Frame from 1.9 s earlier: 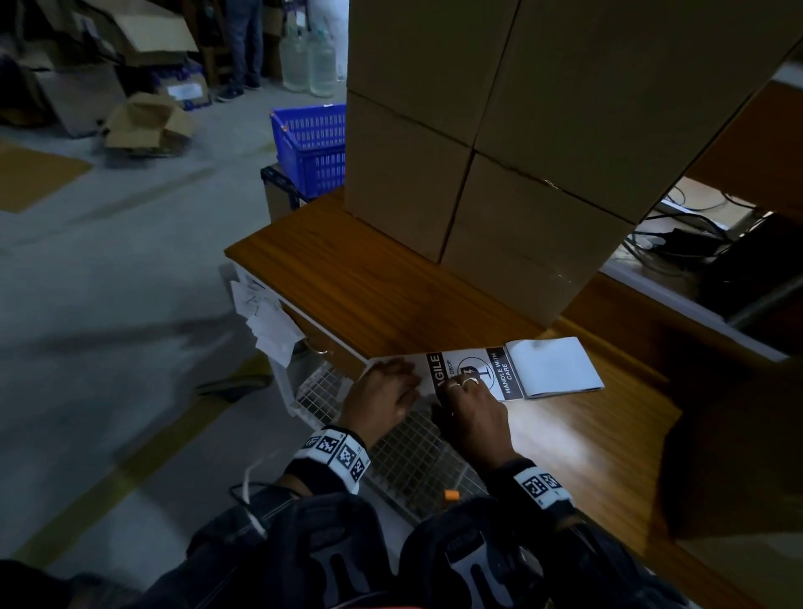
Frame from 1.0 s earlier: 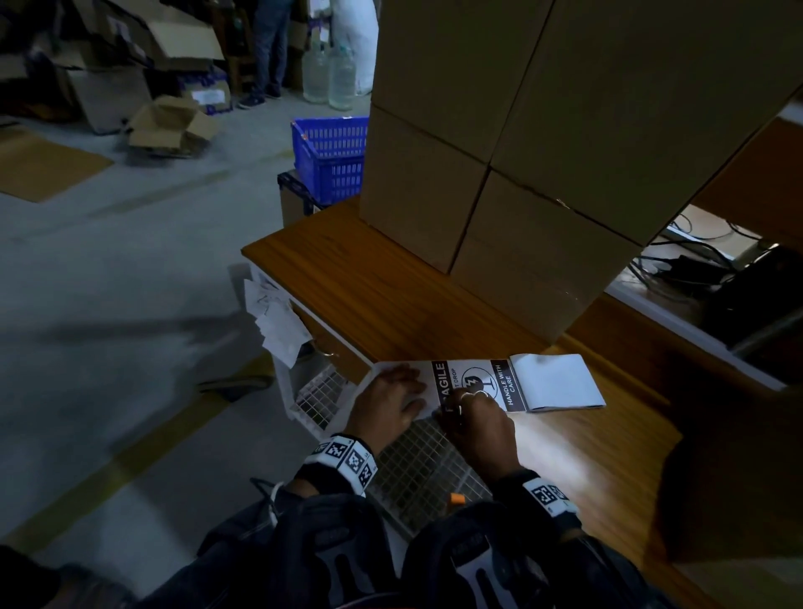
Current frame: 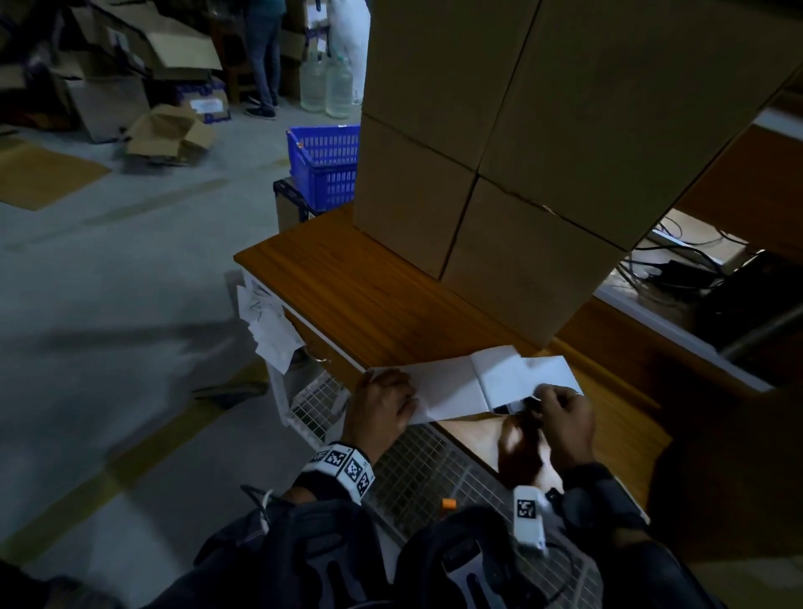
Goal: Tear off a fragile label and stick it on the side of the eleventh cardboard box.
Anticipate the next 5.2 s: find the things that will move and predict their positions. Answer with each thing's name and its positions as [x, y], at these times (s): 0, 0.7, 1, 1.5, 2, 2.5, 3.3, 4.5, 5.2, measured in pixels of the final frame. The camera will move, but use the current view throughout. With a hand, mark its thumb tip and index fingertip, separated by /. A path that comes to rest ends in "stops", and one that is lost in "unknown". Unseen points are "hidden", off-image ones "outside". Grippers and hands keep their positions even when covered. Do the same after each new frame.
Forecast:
white folded strip of label backing paper: [458, 387] [493, 386] [538, 415] stops
black and white fragile label: [504, 377] [631, 382] [635, 404] [664, 462] outside outside outside outside outside
left hand: [413, 400]/[412, 399] [420, 388]/[405, 402] [424, 344]/[422, 339] [596, 381]/[599, 350] outside outside outside outside outside
right hand: [537, 388]/[532, 391] [670, 391]/[667, 384] [694, 406]/[684, 398] [743, 456]/[725, 451] outside outside outside outside outside

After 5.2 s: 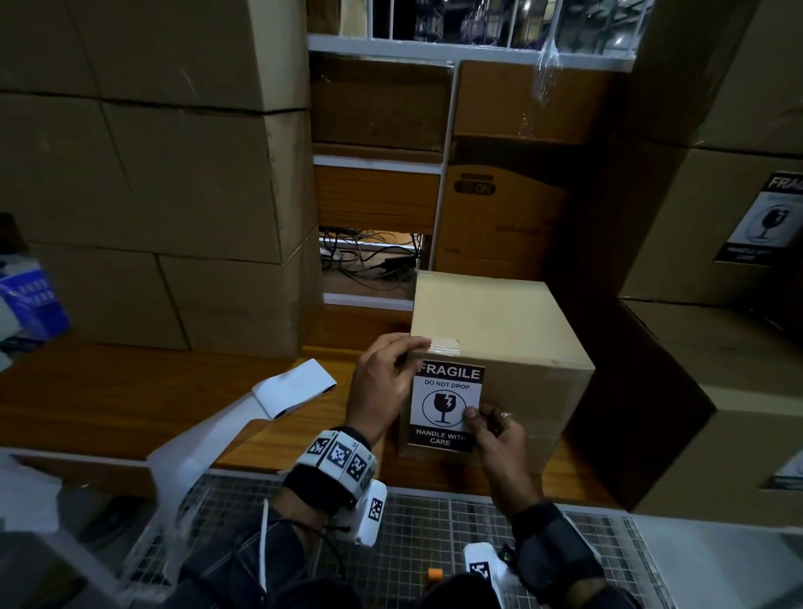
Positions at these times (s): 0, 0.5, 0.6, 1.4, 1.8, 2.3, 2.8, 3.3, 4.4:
black and white fragile label: [444, 404] [445, 406] [446, 406] [460, 414] [524, 427] [538, 421] [534, 416] [530, 414] [527, 409]
left hand: [416, 360]/[424, 338] [417, 363]/[424, 338] [418, 365]/[424, 339] [430, 360]/[427, 339] [495, 367]/[492, 338] [530, 369]/[533, 351] [531, 367]/[534, 354] stops
right hand: [470, 412]/[466, 406] [472, 408]/[467, 403] [471, 408]/[466, 402] [489, 414]/[483, 408] [554, 427]/[547, 418] [566, 418]/[558, 414] [563, 416]/[557, 411] [545, 433]/[561, 422] [541, 434]/[559, 430]

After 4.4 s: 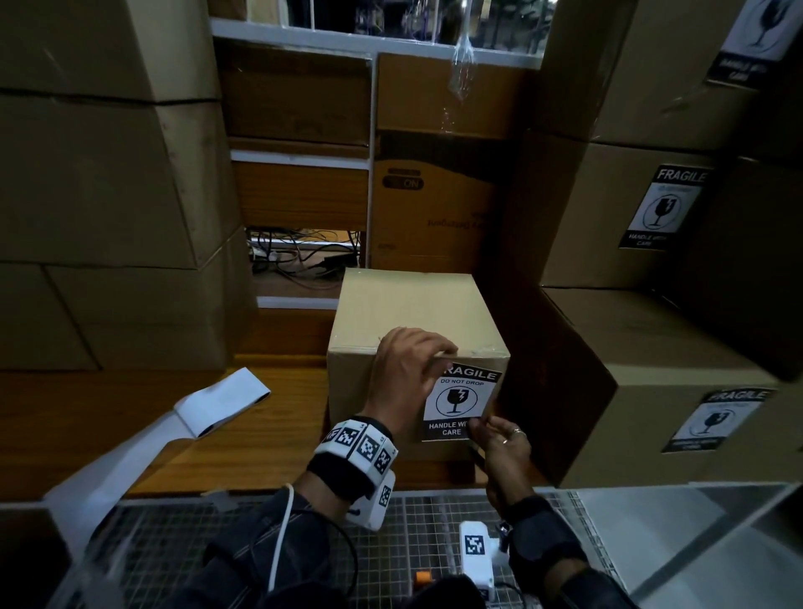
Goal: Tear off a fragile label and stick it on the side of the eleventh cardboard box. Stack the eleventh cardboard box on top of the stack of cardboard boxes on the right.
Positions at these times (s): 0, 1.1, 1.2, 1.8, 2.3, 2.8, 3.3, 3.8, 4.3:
black and white fragile label: [457, 401] [455, 397] [454, 396] [453, 393] [448, 391] [450, 368] [658, 260] outside outside
cardboard box with plain top: [414, 352] [414, 352] [414, 352] [414, 352] [414, 352] [395, 332] [575, 219] [766, 246] [761, 277]
left hand: [449, 361]/[451, 350] [444, 364]/[448, 347] [443, 375]/[450, 347] [417, 419]/[441, 348] [373, 374]/[314, 319] [337, 371]/[295, 309] [462, 264]/[402, 172] [639, 280]/[616, 172] [660, 300]/[659, 211]
right hand: [471, 424]/[488, 418] [467, 415]/[491, 414] [469, 397]/[502, 387] [479, 390]/[489, 383] [459, 415]/[481, 384] [452, 401]/[475, 362] [619, 314]/[663, 271] outside [802, 315]/outside

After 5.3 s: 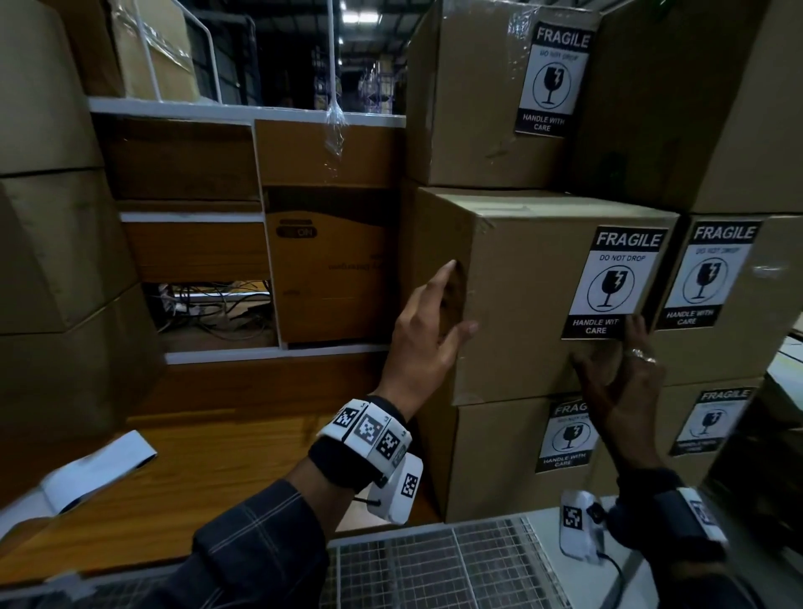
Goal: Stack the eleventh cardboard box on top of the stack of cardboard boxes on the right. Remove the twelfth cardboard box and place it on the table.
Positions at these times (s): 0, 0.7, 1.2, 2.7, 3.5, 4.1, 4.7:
cardboard box with plain top: [533, 295] [337, 292] stops
cardboard box with taped top: [40, 88] [40, 88] [40, 88] [40, 88] outside [14, 32] [233, 241]
left hand: [474, 322]/[449, 261] [279, 403]/[257, 352] [40, 432]/[10, 386] outside outside outside [102, 330]/[80, 282]
right hand: [575, 350]/[626, 319] [471, 461]/[469, 449] [252, 489]/[234, 477] outside/[5, 205] [46, 157]/[63, 145] [92, 155]/[105, 133] [261, 328]/[265, 294]

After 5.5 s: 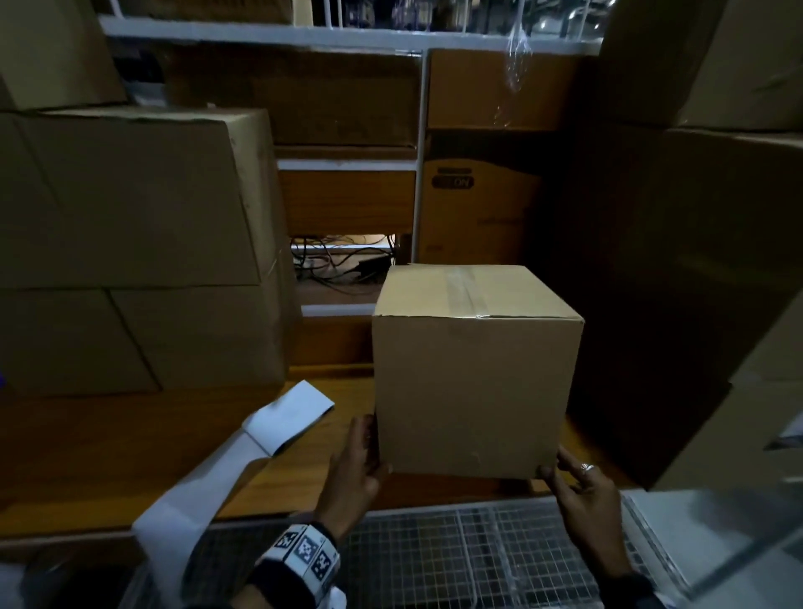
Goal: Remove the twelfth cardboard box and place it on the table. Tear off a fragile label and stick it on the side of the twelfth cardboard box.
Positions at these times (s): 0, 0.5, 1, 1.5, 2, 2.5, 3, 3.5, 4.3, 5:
white folded strip of label backing paper: [251, 438] [251, 438] [251, 438] [251, 438] [232, 457] [216, 463] [238, 428] [272, 436] stops
black and white fragile label: hidden hidden hidden hidden hidden hidden [206, 482] [223, 480] stops
left hand: [395, 462]/[386, 418] [413, 479]/[390, 427] [364, 472]/[363, 448] [256, 496]/[248, 469] [232, 506]/[227, 468] [186, 519]/[197, 505] [186, 519]/[174, 518] [180, 520]/[171, 508] [178, 522]/[173, 507] [166, 521]/[166, 511]
right hand: [542, 466]/[552, 440] [560, 469]/[558, 449] unknown

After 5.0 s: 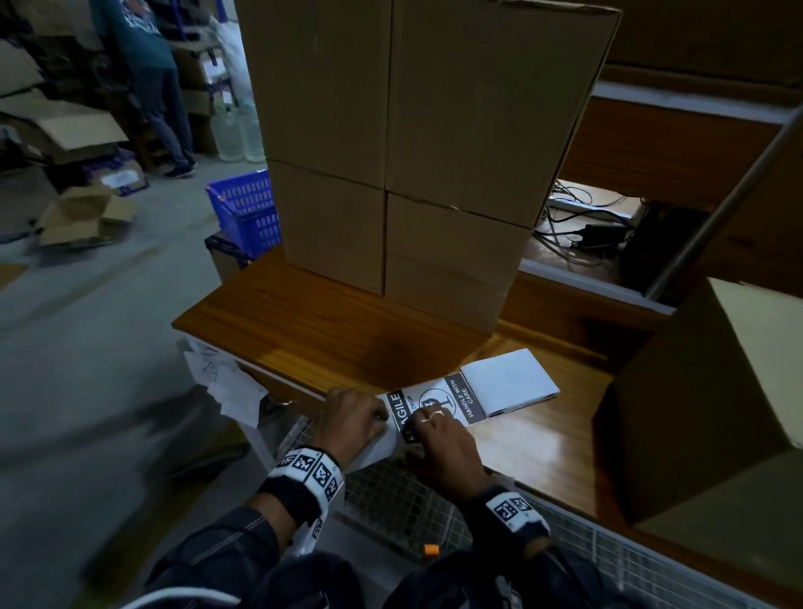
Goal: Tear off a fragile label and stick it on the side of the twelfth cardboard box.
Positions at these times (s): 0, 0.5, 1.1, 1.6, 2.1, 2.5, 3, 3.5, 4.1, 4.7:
white folded strip of label backing paper: [487, 388] [424, 407] [450, 398] [502, 402] stops
black and white fragile label: [434, 403] [448, 382] [544, 362] [493, 357] [543, 424] [624, 494] outside outside outside outside
left hand: [386, 420]/[385, 410] [382, 418]/[382, 411] [387, 415]/[384, 410] [489, 369]/[508, 381] [539, 466]/[537, 415] [603, 484]/[609, 468] outside outside outside outside
right hand: [400, 460]/[410, 436] [476, 388]/[475, 390] [575, 368]/[576, 365] [505, 390]/[504, 386] [564, 434]/[569, 395] [686, 507]/[686, 476] outside outside outside outside

